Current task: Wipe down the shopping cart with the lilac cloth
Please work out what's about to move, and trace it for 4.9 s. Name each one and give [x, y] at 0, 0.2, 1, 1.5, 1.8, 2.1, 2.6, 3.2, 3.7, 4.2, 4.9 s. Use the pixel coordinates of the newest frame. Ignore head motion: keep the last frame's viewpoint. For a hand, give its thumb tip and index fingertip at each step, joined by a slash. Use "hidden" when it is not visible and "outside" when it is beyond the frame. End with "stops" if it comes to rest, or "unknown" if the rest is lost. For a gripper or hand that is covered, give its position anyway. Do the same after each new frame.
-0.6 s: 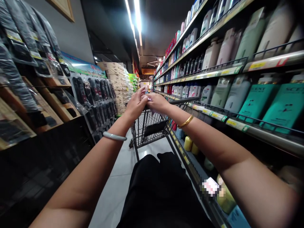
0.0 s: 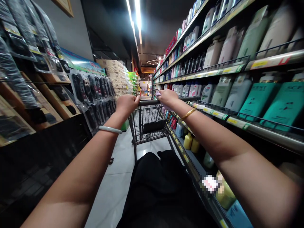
lilac cloth: [158, 94] [155, 96] [153, 96] [173, 99] [174, 97] [173, 96] [179, 97] [167, 94] [170, 97] [173, 100] [157, 100]
black wire shopping cart: [150, 122] [150, 121] [148, 122] [145, 122] [144, 122] [144, 122] [144, 122] [144, 122] [143, 123] stops
left hand: [141, 96]/[137, 105] [137, 97]/[133, 106] [144, 96]/[140, 102] [138, 96]/[133, 103] [134, 97]/[130, 103] [132, 96]/[127, 104] [130, 96]/[124, 104] [135, 94]/[132, 94] [148, 97]/[142, 103] [147, 97]/[140, 103] [145, 97]/[139, 103]
right hand: [156, 96]/[155, 97] [158, 97]/[155, 97] [156, 96]/[154, 97] [168, 95]/[166, 96] [173, 95]/[171, 96] [174, 95]/[173, 96] [176, 94]/[174, 96] [169, 96]/[169, 97] unknown

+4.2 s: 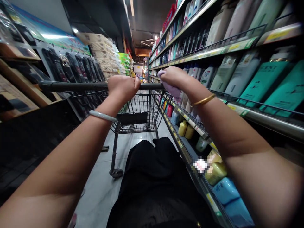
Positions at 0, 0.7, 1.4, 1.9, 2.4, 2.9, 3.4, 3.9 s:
lilac cloth: [169, 84] [150, 82] [147, 81] [162, 82] [170, 78] [186, 79] [172, 101] [167, 107]
right hand: [159, 74]/[161, 78] [148, 81]/[147, 79] [144, 76]/[145, 78] [156, 77]/[156, 79] [167, 73]/[167, 70] [190, 73]/[184, 69] [176, 101]/[178, 97] [167, 107]/[173, 101]

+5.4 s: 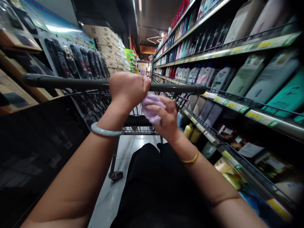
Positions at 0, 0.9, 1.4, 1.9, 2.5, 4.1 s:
lilac cloth: [152, 108] [174, 87] [176, 86] [183, 90] [180, 91] [175, 107]
black wire shopping cart: [134, 114] [136, 114] [139, 114] [140, 114] [141, 114] [149, 107]
left hand: [144, 77]/[139, 85] [144, 77]/[139, 88] [146, 77]/[140, 87] [147, 77]/[141, 87] [137, 77]/[128, 93] [178, 83]/[167, 94]
right hand: [150, 114]/[143, 107] [164, 78]/[166, 81] [170, 77]/[170, 78] [175, 78]/[175, 81] [175, 77]/[173, 78] [170, 112]/[174, 103]

